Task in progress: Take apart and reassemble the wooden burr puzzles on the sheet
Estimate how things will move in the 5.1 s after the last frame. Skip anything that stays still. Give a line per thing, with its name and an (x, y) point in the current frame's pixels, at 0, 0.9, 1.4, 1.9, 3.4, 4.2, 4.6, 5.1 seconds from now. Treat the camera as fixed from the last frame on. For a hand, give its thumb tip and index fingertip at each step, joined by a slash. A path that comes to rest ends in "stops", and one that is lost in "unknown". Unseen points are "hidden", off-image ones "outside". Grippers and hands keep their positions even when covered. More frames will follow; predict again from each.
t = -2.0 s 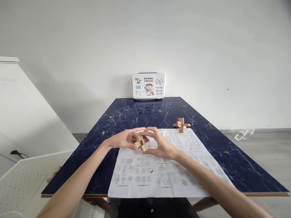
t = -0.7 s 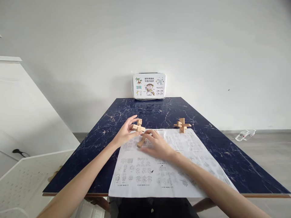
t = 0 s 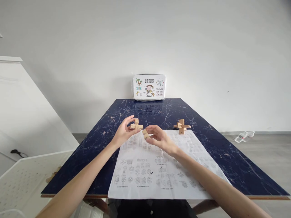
small light wooden burr puzzle: (136, 125) (139, 129) (142, 131) (144, 131) (144, 134) (145, 134) (145, 134) (155, 125)
left hand: (140, 129)/(135, 116) (140, 128)/(144, 125) (143, 131)/(142, 127) (142, 129)/(143, 126) (149, 143)/(150, 127) (149, 142)/(147, 124) (149, 143)/(147, 125) (146, 138)/(145, 121)
right hand: (146, 140)/(147, 131) (147, 137)/(149, 124) (151, 130)/(146, 128) (152, 130)/(146, 131) (149, 134)/(143, 135) (150, 132)/(151, 135) (150, 131)/(155, 140) (159, 122)/(158, 132)

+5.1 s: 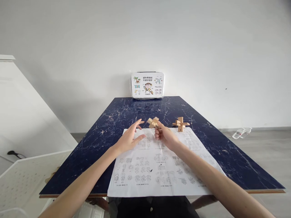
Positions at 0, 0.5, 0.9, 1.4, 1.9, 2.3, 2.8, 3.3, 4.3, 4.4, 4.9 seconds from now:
small light wooden burr puzzle: (153, 123) (168, 123) (166, 122) stops
left hand: (145, 136)/(144, 120) (145, 138)/(147, 132) (138, 140)/(139, 146) stops
right hand: (157, 120)/(157, 130) (163, 118)/(163, 127) (145, 133)/(149, 138) (143, 137)/(146, 141) (143, 139)/(144, 142) (142, 139)/(144, 142) (143, 138)/(145, 142) (145, 134)/(148, 141) (146, 130)/(151, 139) (150, 126)/(153, 136) (170, 116)/(167, 127)

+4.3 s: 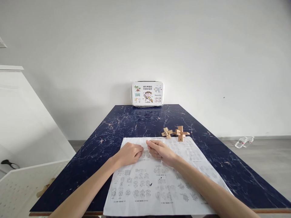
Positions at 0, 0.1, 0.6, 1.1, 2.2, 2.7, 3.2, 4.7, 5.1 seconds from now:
large darker wooden burr puzzle: (181, 134) (181, 134) (181, 134) (182, 132) (180, 129) (177, 128) (174, 123) (143, 142) (143, 143)
left hand: (139, 151)/(139, 157) (139, 151)/(138, 158) (138, 151)/(138, 158) (138, 151)/(138, 158) (138, 150)/(137, 158) (138, 150)/(137, 158) (137, 151)/(137, 158) (148, 155)/(145, 135) (148, 157)/(145, 134)
right hand: (147, 140)/(151, 149) (150, 136)/(154, 147) (171, 126)/(168, 137) (177, 127)/(176, 134) (177, 127)/(178, 134) (175, 124)/(176, 131) (170, 123)/(171, 131) (149, 146)/(152, 150) (148, 147)/(152, 151)

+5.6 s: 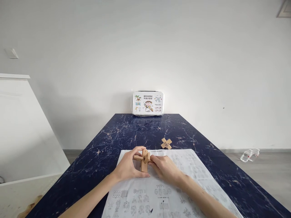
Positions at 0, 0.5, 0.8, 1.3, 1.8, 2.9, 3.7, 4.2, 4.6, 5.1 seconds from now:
large darker wooden burr puzzle: (145, 159) (143, 159) (143, 159) (143, 160) (144, 157) (148, 159) (148, 156) (151, 156) (158, 150) (152, 157)
slotted wooden puzzle piece: hidden hidden hidden (139, 149) (129, 148) (126, 150) stops
notched wooden puzzle piece: hidden hidden hidden hidden hidden hidden (140, 153) (141, 153) (126, 144) (129, 149)
left hand: (149, 178)/(147, 149) (148, 176)/(146, 149) (148, 177)/(146, 147) (144, 161)/(140, 138) (135, 155)/(130, 142) (145, 154)/(143, 161) (138, 147)/(137, 157) (140, 149)/(141, 157) (124, 136)/(124, 146) (130, 146)/(126, 153)
right hand: (151, 162)/(153, 167) (150, 163)/(154, 168) (149, 164)/(153, 169) (147, 167)/(151, 172) (148, 161)/(154, 166) (145, 160)/(146, 163) (148, 156)/(147, 154) (152, 155)/(148, 154) (158, 146)/(153, 150) (151, 154)/(151, 148)

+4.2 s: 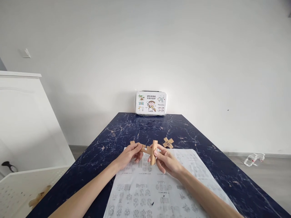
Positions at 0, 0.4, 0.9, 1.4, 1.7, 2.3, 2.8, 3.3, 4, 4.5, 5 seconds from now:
small light wooden burr puzzle: (168, 143) (168, 143) (168, 143) (168, 143) (168, 143) (168, 143) (168, 143) (167, 142) (147, 153) stops
large darker wooden burr puzzle: (154, 152) (160, 147) (154, 154) (148, 160) (147, 158) (142, 154) (135, 148) stops
notched wooden puzzle piece: (144, 149) (129, 141) (132, 146) (134, 148) (136, 150) (138, 153) (133, 150) (132, 150) (130, 148) stops
left hand: (143, 145)/(143, 154) (128, 134)/(127, 142) (133, 143)/(129, 149) unknown
right hand: (154, 151)/(150, 151) (160, 143)/(155, 147) (153, 151)/(153, 146) (148, 168)/(145, 153) (149, 166)/(146, 153) (151, 161)/(147, 156) (158, 146)/(166, 137) (160, 145)/(165, 142) (153, 153)/(155, 159) (151, 155)/(151, 155) (151, 154)/(153, 156)

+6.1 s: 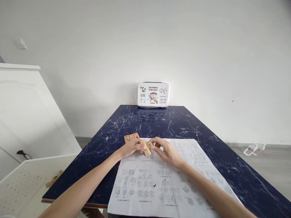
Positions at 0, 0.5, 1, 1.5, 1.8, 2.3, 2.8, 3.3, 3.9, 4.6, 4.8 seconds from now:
small light wooden burr puzzle: (146, 147) (146, 148) (146, 149) (146, 140) (147, 143) (148, 147) (146, 144) (146, 143) (146, 143) (143, 142) (142, 142)
small light wooden puzzle piece: hidden hidden (148, 150) (158, 138) (156, 141) (155, 143) (153, 144) (153, 144) (150, 143) (147, 142) (146, 142)
small notched wooden puzzle piece: hidden hidden hidden hidden hidden (149, 143) (156, 135) (156, 145) (154, 143) (151, 142) (150, 142)
left hand: (147, 146)/(147, 150) (146, 147)/(148, 151) (147, 150)/(148, 152) (148, 145)/(150, 137) (152, 152)/(150, 137) (154, 156)/(151, 140) (152, 151)/(149, 138) (151, 151)/(148, 138) (149, 149)/(142, 132) (148, 150)/(141, 132) (147, 149)/(138, 131)
right hand: (152, 147)/(149, 146) (150, 150)/(148, 144) (146, 162)/(145, 144) (154, 143)/(158, 135) (153, 146)/(153, 137) (153, 143)/(153, 145) (163, 131)/(163, 140) (158, 137)/(158, 144) (151, 148)/(150, 138) (154, 148)/(148, 138) (154, 148)/(147, 138)

